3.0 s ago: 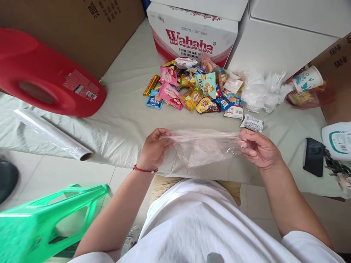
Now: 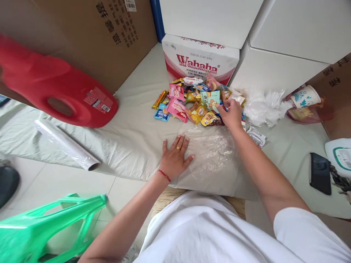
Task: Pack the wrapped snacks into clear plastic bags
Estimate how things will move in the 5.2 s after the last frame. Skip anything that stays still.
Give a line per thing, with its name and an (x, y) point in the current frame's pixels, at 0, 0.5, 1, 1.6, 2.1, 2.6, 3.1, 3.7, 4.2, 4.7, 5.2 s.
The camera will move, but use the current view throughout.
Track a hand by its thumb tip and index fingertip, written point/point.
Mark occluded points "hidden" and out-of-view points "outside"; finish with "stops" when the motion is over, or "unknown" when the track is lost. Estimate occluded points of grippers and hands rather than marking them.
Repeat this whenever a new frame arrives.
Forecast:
clear plastic wrap sheet: (207, 155) (207, 155) (207, 155) (207, 155) (207, 155) (207, 155) (207, 155) (207, 155) (202, 165) (195, 152) (200, 150)
mint green snack packet: (211, 101) (220, 169) (270, 157) (237, 134) (198, 158) (201, 156) (201, 156) (201, 156) (201, 156) (201, 156) (203, 152)
dark blue snack packet: (227, 117) (227, 117) (227, 117) (227, 117) (227, 117) (227, 117) (235, 119) (202, 160) (202, 160) (202, 160) (205, 158)
left hand: (193, 154)/(189, 139) (187, 149)/(187, 138) (188, 160)/(192, 143) (180, 192)/(190, 179) (185, 149)/(190, 138) (181, 146)/(185, 135) (181, 147)/(185, 135) (172, 168)/(177, 157) (171, 177)/(177, 176) (165, 143)/(164, 137) (200, 161)/(207, 157)
right hand: (216, 104)/(222, 105) (229, 173)/(221, 168) (278, 152)/(263, 139) (243, 132)/(241, 124) (199, 171)/(199, 165) (210, 151)/(207, 144) (232, 127)/(233, 116) (218, 177)/(212, 166) (228, 182)/(223, 184) (222, 149)/(221, 152) (200, 135)/(199, 129)

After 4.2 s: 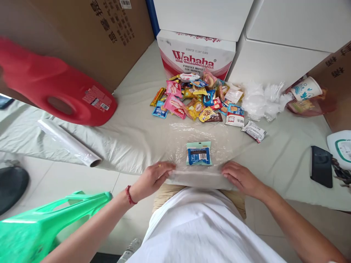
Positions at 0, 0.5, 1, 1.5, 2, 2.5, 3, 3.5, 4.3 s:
clear plastic wrap sheet: (199, 159) (193, 147) (198, 145) (198, 145) (199, 150) (195, 152) (195, 154) (206, 150) (208, 145)
mint green snack packet: (199, 150) (199, 150) (200, 148) (198, 150) (197, 150) (197, 150) (198, 150) (199, 148) (208, 144)
left hand: (169, 172)/(176, 171) (163, 140)/(162, 134) (198, 156)/(205, 152) (195, 155)/(200, 157) (183, 146)/(177, 131) (165, 142)/(159, 137) (176, 152)/(170, 156) (195, 150)/(202, 151) (209, 162)/(209, 152)
right hand: (225, 176)/(221, 178) (220, 144)/(220, 147) (198, 130)/(197, 125) (204, 156)/(200, 157) (205, 158)/(191, 160) (205, 159)/(191, 160) (201, 163)/(190, 160) (201, 167)/(194, 166) (211, 154)/(204, 152)

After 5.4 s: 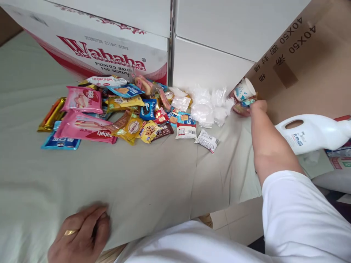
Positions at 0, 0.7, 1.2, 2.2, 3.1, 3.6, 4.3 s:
clear plastic wrap sheet: (248, 103) (250, 112) stops
mint green snack packet: (248, 103) (251, 112) stops
clear plastic wrap sheet: hidden hidden (196, 119) (149, 195) (153, 188) (153, 203) (152, 190)
left hand: (105, 218)/(110, 212) (102, 216)/(109, 210) (100, 218)/(108, 212) (144, 202)/(144, 203) (125, 195)/(129, 190) (130, 197)/(135, 192) (146, 190)/(143, 196)
right hand: (253, 96)/(251, 102) (209, 111)/(211, 104) (194, 111)/(198, 120) (157, 194)/(153, 195) (171, 189)/(174, 180) (179, 202)/(168, 184) (161, 187)/(162, 188)

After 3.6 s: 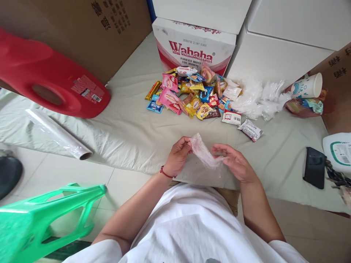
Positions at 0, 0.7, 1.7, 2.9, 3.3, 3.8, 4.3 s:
clear plastic wrap sheet: (205, 153) (204, 148) (204, 149) (193, 150) (198, 151) (214, 148) (203, 143)
left hand: (194, 142)/(193, 144) (201, 145)/(196, 150) (197, 143)/(194, 146) (174, 135)/(173, 140) (166, 135)/(163, 136) (193, 140)/(191, 149) (181, 132)/(178, 138)
right hand: (225, 159)/(216, 146) (211, 147)/(209, 150) (216, 144)/(214, 146) (199, 158)/(193, 158) (227, 138)/(230, 140) (242, 132)/(247, 129) (204, 162)/(198, 160)

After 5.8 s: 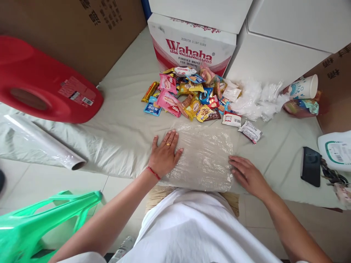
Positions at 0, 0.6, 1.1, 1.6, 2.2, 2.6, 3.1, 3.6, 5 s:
brown and yellow snack packets: (208, 115) (205, 115) (210, 114) (210, 117) (231, 131) (255, 140) (249, 150) (247, 151) (196, 150)
left hand: (181, 149)/(180, 133) (181, 149)/(180, 133) (181, 148)/(180, 134) (181, 149)/(179, 134) (180, 149)/(179, 135) (181, 149)/(179, 134) (181, 148)/(178, 135) (180, 148)/(180, 134) (175, 145)/(173, 132)
right hand: (234, 170)/(227, 162) (209, 120)/(204, 108) (211, 122)/(206, 107) (210, 124)/(205, 111) (231, 132)/(226, 122) (249, 142)/(261, 131) (246, 152)/(252, 140) (244, 156)/(247, 147) (196, 157)/(193, 143)

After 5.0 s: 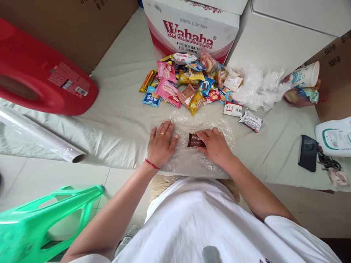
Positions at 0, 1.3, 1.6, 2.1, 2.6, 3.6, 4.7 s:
clear plastic wrap sheet: (200, 146) (201, 148) (200, 143) (201, 138) (199, 138) (196, 133) (199, 133)
left hand: (176, 136)/(174, 123) (166, 137)/(162, 126) (170, 137)/(162, 120) (183, 127)/(178, 131) (164, 133)/(156, 118) (168, 141)/(166, 146) (190, 138)/(192, 133)
right hand: (198, 147)/(195, 134) (214, 172)/(210, 170) (219, 162)/(214, 161) (220, 146)/(216, 147) (211, 133)/(213, 137) (210, 134)/(214, 136) (203, 119)/(202, 114)

